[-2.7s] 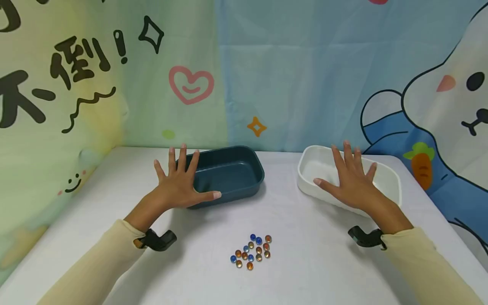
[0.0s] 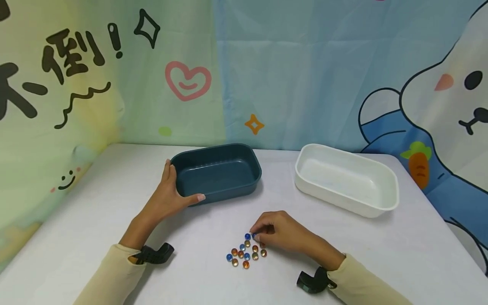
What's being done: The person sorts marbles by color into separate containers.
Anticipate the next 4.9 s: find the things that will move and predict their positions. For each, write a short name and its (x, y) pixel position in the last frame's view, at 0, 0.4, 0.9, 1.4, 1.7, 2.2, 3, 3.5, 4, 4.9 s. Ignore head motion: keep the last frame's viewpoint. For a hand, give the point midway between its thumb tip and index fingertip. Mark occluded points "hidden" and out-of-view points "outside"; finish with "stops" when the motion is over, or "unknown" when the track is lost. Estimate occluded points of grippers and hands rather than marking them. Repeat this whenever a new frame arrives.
dark blue marble: (254, 236) (256, 231) (262, 220) (267, 212) (267, 212) (268, 203) (264, 168) (255, 161) (248, 159) (189, 183)
right hand: (259, 233) (261, 227) (267, 216) (272, 209) (271, 209) (271, 200) (269, 164) (260, 156) (253, 152) (253, 152)

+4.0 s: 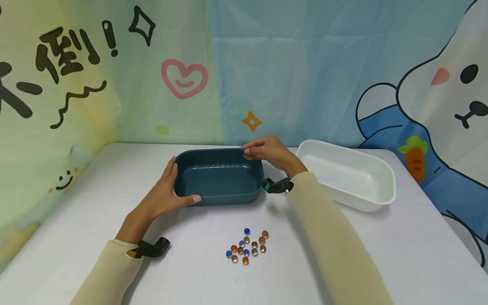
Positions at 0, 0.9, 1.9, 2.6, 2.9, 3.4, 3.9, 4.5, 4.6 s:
dark blue marble: (246, 156) (187, 181) (187, 181) (187, 181) hidden hidden hidden hidden hidden
right hand: (251, 149) (251, 150) (251, 164) (249, 190) (250, 201) (249, 216) (248, 224) stops

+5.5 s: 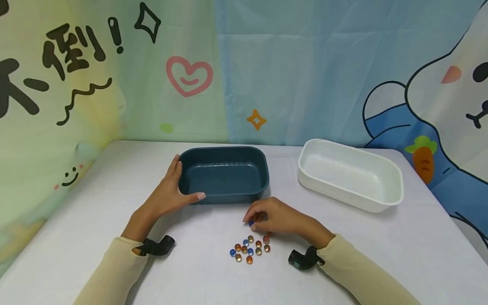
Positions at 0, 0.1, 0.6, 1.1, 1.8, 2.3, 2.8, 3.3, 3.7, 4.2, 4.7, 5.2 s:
dark blue marble: (251, 223) (250, 224) hidden hidden hidden hidden hidden hidden hidden hidden (228, 179) (228, 179)
right hand: (254, 224) (254, 224) (254, 221) (255, 213) (262, 186) (255, 172) (252, 165) (249, 157) (254, 152) (248, 145) stops

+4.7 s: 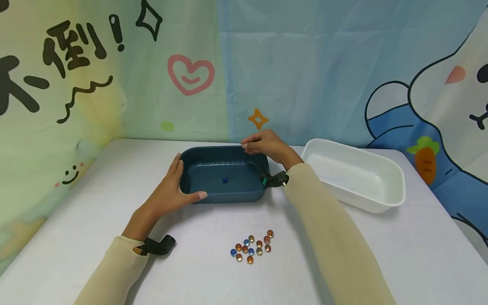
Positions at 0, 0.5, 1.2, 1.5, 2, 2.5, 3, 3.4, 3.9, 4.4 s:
right hand: (249, 145) (249, 144) (259, 136) (256, 143) (252, 160) (250, 186) (247, 221) (247, 229) (250, 237) (248, 233)

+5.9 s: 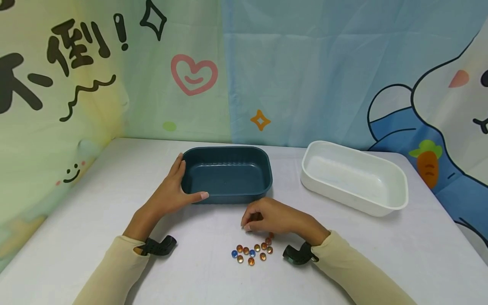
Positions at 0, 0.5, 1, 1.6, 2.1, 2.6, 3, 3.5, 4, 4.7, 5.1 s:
right hand: (251, 228) (252, 228) (251, 225) (250, 212) (253, 192) (251, 171) (248, 149) (248, 138) (251, 142) stops

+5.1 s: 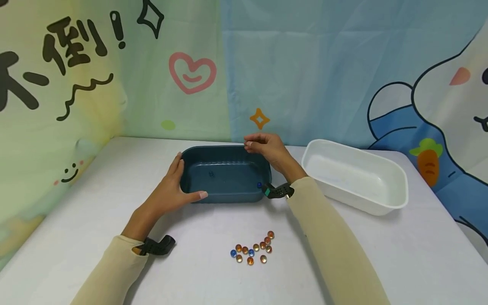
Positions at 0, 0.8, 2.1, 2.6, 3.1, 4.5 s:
blue glass marble: (251, 252) (251, 252) (251, 252) (251, 252) (251, 252) (249, 243)
right hand: (252, 142) (253, 144) (243, 194) (245, 216) (251, 228) (253, 242)

